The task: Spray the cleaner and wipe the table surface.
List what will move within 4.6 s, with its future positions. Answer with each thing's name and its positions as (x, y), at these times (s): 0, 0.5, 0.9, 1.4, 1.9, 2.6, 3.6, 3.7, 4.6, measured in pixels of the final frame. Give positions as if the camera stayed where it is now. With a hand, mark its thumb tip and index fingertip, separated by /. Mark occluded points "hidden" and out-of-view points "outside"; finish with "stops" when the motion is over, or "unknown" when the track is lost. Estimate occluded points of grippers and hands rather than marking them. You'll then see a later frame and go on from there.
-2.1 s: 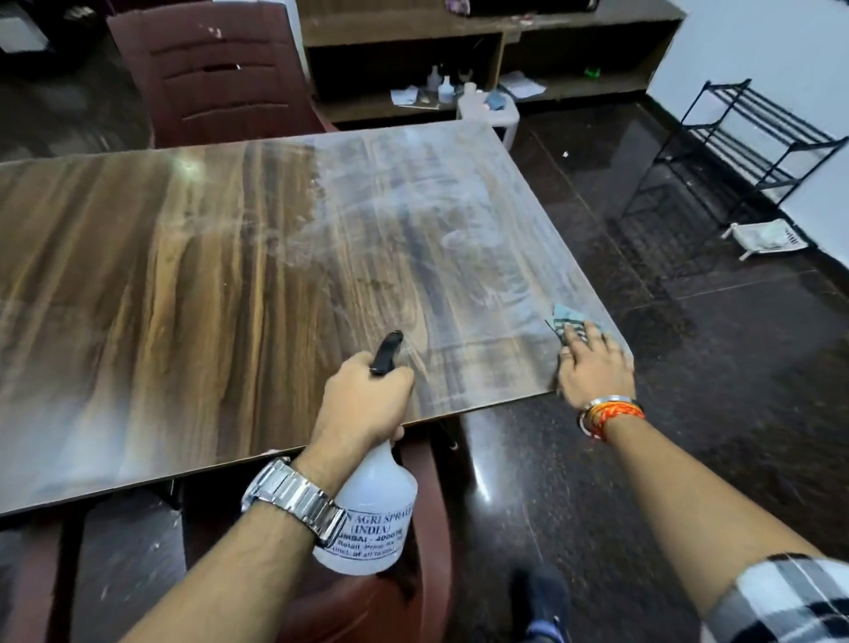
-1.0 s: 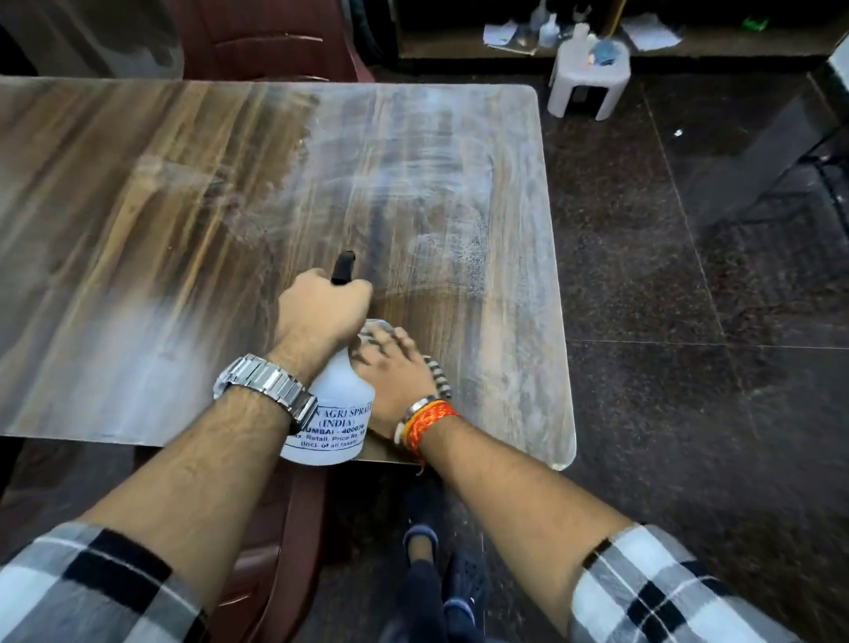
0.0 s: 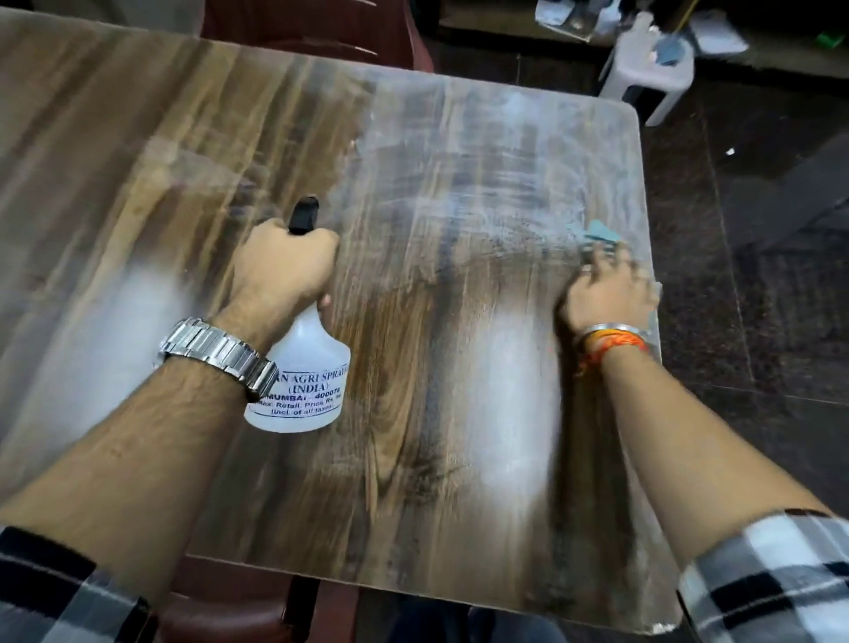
white spray bottle with black nozzle: (302, 347) (343, 340) (387, 283) (311, 255) (356, 239) (306, 219) (358, 247) (362, 250) (354, 312)
blue checked cloth: (608, 245) (433, 266) (541, 217) (363, 236) (618, 138) (338, 103) (527, 119) (599, 131) (573, 201)
left hand: (325, 249)/(328, 255) (401, 236)/(388, 255) (425, 184)/(422, 207) (353, 159)/(339, 157) (390, 141)/(380, 151) (336, 126)/(334, 114) (394, 154)/(382, 161) (400, 155)/(387, 158) (382, 205)/(371, 212)
right hand: (580, 277)/(588, 252) (366, 288)/(360, 267) (525, 252)/(530, 220) (331, 259)/(316, 210) (594, 149)/(608, 138) (318, 127)/(309, 110) (516, 145)/(514, 128) (581, 156)/(585, 139) (532, 217)/(546, 199)

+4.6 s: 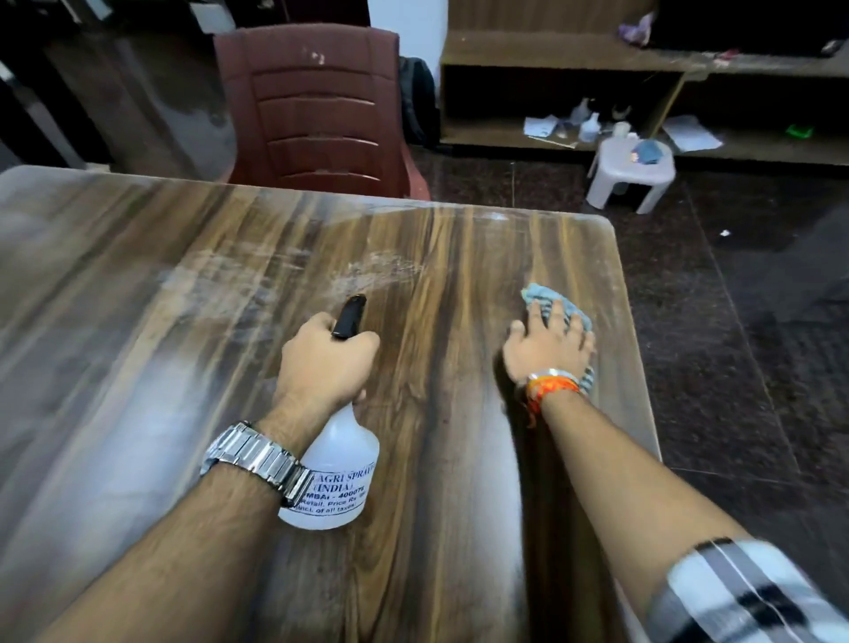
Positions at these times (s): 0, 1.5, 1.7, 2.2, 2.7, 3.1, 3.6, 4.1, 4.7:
white spray bottle with black nozzle: (336, 444) (244, 299) (258, 304) (234, 348) (173, 463) (175, 627) outside hidden hidden
blue checked cloth: (557, 313) (295, 216) (381, 189) (426, 222) (463, 300) (378, 453) (249, 581) outside outside
left hand: (364, 338)/(355, 344) (258, 207)/(254, 220) (268, 224)/(267, 231) (251, 261)/(252, 267) (195, 344)/(192, 356) (201, 458)/(193, 483) outside unknown
right hand: (518, 329)/(532, 310) (260, 237)/(256, 217) (365, 200)/(371, 194) (406, 244)/(419, 228) (440, 334)/(446, 314) (347, 532)/(354, 489) unknown

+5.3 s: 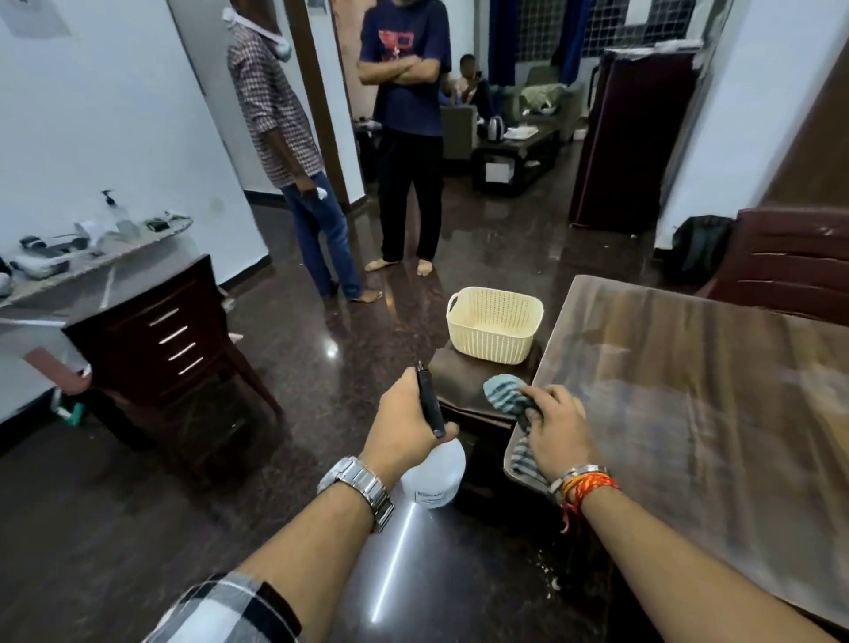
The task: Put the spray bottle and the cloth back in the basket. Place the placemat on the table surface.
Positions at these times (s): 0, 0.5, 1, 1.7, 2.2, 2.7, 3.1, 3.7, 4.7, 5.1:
white spray bottle with black nozzle: (431, 461) (401, 313) (450, 267) (472, 303) stops
blue checked cloth: (515, 408) (482, 324) (495, 293) (508, 331) stops
brown woven placemat: (467, 382) (467, 382) (467, 382) (467, 382) (467, 382) (470, 379) (467, 362) (456, 309) (794, 501) (820, 525)
left hand: (455, 429)/(430, 401) (428, 313)/(415, 290) (465, 271)/(455, 257) (485, 314)/(482, 297) (452, 313)/(457, 302) (433, 380)/(421, 385) (423, 366)/(421, 360) (419, 299)/(423, 287) (830, 450)/(840, 413) outside
right hand: (537, 411)/(523, 390) (492, 320)/(484, 303) (502, 289)/(499, 279) (513, 325)/(512, 319) (506, 326)/(510, 321) (498, 404)/(517, 412) (502, 383)/(509, 388) (501, 348)/(509, 358) outside outside

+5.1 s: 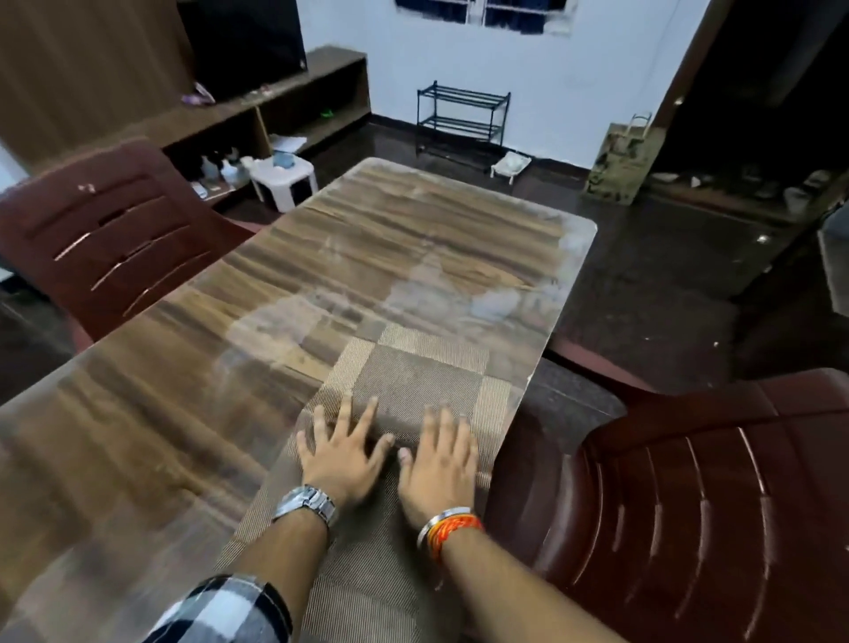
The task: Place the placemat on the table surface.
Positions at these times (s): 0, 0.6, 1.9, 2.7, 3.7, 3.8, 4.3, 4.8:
brown woven placemat: (385, 477) (400, 433) (410, 420) hidden hidden hidden hidden (439, 368)
left hand: (390, 431)/(374, 392) (412, 397)/(402, 363) (412, 378)/(403, 349) outside outside outside outside unknown
right hand: (400, 459)/(428, 416) (418, 412)/(439, 381) (416, 398)/(433, 375) outside outside outside outside outside

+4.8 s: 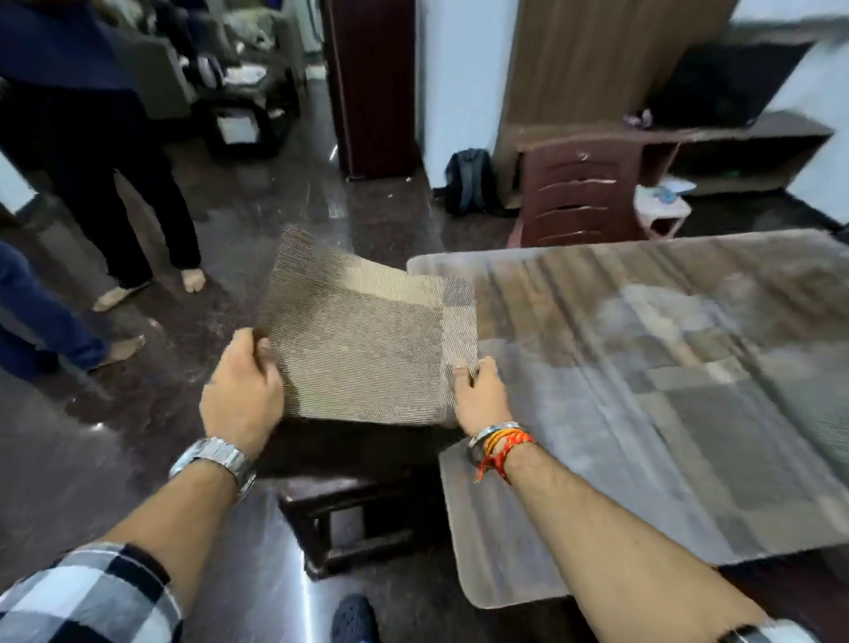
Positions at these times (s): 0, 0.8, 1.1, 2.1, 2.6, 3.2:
brown woven placemat: (371, 338) (577, 323) (560, 329) (632, 296) (644, 290) (647, 290)
left hand: (265, 344)/(259, 348) (548, 265)/(545, 238) (586, 318)/(568, 304) (649, 280)/(627, 263) (659, 277)/(637, 261) (663, 276)/(639, 260)
right hand: (460, 361)/(467, 374) (615, 339)/(654, 345) (594, 323)/(603, 305) (663, 290)/(668, 278) (673, 286)/(678, 274) (675, 285)/(680, 273)

